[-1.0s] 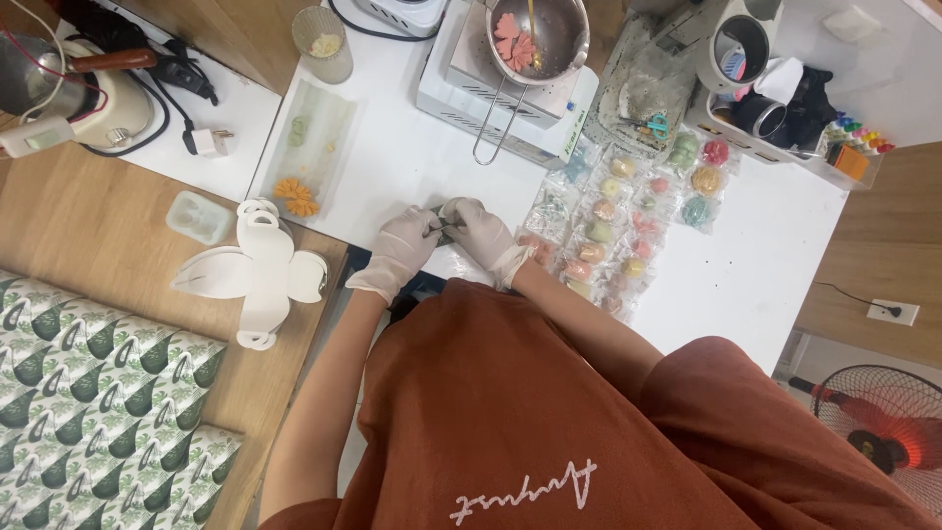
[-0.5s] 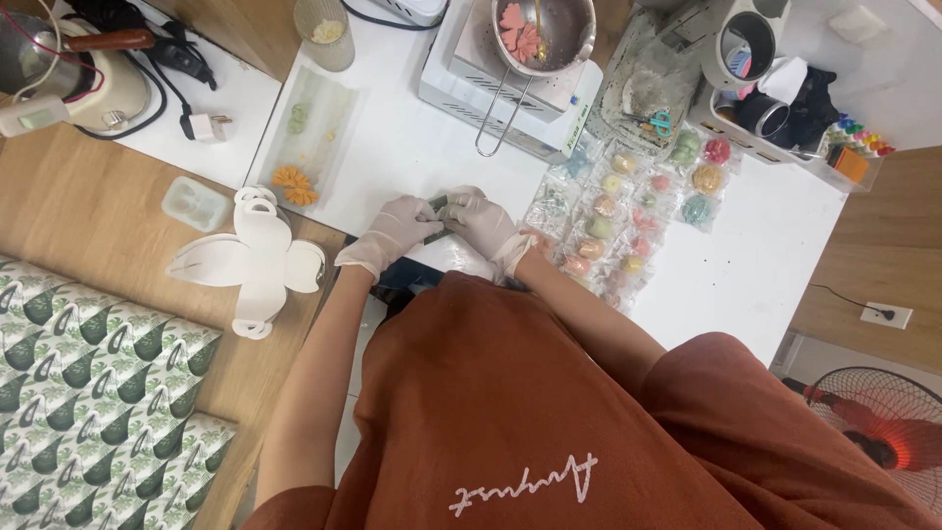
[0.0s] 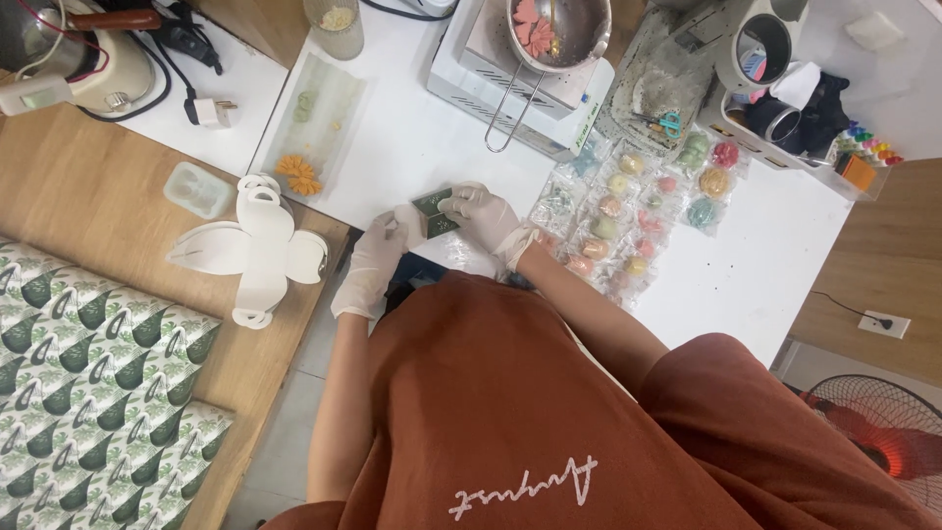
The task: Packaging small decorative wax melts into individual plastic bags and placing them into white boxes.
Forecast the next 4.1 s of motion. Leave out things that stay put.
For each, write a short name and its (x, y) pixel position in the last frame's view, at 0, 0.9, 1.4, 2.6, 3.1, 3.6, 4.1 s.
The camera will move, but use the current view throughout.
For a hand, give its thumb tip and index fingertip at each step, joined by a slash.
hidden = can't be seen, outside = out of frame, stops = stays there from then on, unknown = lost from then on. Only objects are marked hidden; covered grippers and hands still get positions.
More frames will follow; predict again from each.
left hand: (400, 228)/(389, 216) (439, 226)/(433, 205) (440, 215)/(436, 200) (417, 266)/(408, 257) (424, 227)/(419, 208) (436, 224)/(435, 207) (445, 227)/(440, 208)
right hand: (449, 218)/(443, 209) (451, 214)/(444, 203) (458, 212)/(451, 194) (450, 193)/(437, 183) (446, 215)/(444, 206) (457, 206)/(454, 198) (460, 208)/(461, 198)

